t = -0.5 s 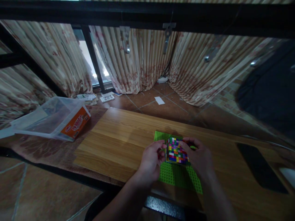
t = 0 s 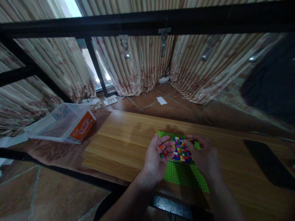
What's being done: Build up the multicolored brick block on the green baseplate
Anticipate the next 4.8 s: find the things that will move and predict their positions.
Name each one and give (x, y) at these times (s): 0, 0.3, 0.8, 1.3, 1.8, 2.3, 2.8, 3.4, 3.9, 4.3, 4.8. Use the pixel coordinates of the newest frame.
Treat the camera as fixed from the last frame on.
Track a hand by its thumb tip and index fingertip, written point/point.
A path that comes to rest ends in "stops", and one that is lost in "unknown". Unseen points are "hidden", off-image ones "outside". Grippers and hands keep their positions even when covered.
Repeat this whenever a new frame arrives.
small red brick: (162, 147) (164, 148) (170, 154) (163, 150) (157, 147) (158, 148) (164, 147) (177, 142) (177, 144) (194, 142) (186, 142)
small dark green brick: (162, 155) (164, 157) (169, 158) (156, 150) (158, 147) (160, 144) (166, 143) (173, 143) (173, 144) (170, 143) (175, 147)
left hand: (157, 134)/(168, 138) (158, 134)/(171, 137) (161, 134)/(174, 137) (159, 147)/(159, 139) (157, 140)/(161, 139) (157, 139)/(162, 137) (155, 132)/(169, 134) (176, 145)/(176, 141) (178, 147)/(178, 147) (171, 144)/(172, 143) (178, 150)/(179, 151)
right hand: (186, 139)/(187, 138) (170, 148)/(167, 144) (177, 145)/(173, 144) (192, 142)/(188, 142) (186, 143)/(185, 142) (184, 143)/(187, 139) (177, 147)/(172, 142) (179, 144)/(175, 141) (179, 146)/(175, 144) (195, 142)/(192, 141) (186, 142)/(188, 142)

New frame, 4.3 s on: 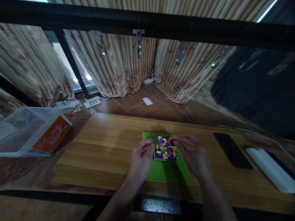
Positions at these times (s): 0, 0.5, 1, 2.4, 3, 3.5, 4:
small red brick: (174, 141) (168, 141) (167, 143) hidden hidden hidden hidden
small dark green brick: (153, 144) (158, 147) (159, 148) hidden hidden hidden hidden
left hand: (154, 145)/(155, 144) (160, 149)/(162, 150) (161, 150)/(161, 151) (160, 148)/(154, 138) (167, 153)/(158, 138) (166, 154)/(157, 139) (171, 161)/(159, 140)
right hand: (175, 140)/(173, 140) (168, 141)/(170, 141) (168, 143)/(172, 142) (176, 142)/(174, 143) (171, 142)/(173, 139) (170, 142)/(171, 138) (176, 141)/(174, 152)

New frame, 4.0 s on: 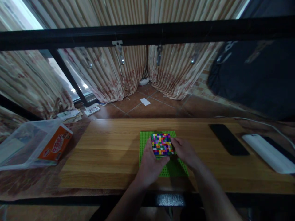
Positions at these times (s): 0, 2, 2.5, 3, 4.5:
green baseplate with multicolored brick block: (163, 151) hidden (159, 169) (165, 168) (164, 166)
right hand: (171, 137)/(171, 148) (180, 160)/(175, 158) (198, 184)/(192, 178) (190, 153)/(184, 147) (176, 146)/(167, 139)

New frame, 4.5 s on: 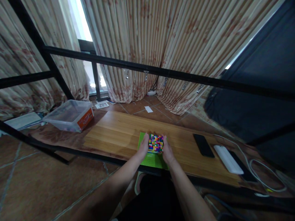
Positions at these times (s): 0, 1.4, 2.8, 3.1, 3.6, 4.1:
left hand: (149, 135)/(150, 133) (148, 136)/(148, 133) (142, 135)/(145, 132) (148, 139)/(146, 132) (157, 146)/(150, 134) (160, 152)/(150, 133)
right hand: (165, 136)/(160, 133) (150, 147)/(151, 136) (152, 123)/(155, 121) (148, 126)/(152, 123) (149, 125)/(151, 128) (177, 129)/(176, 127)

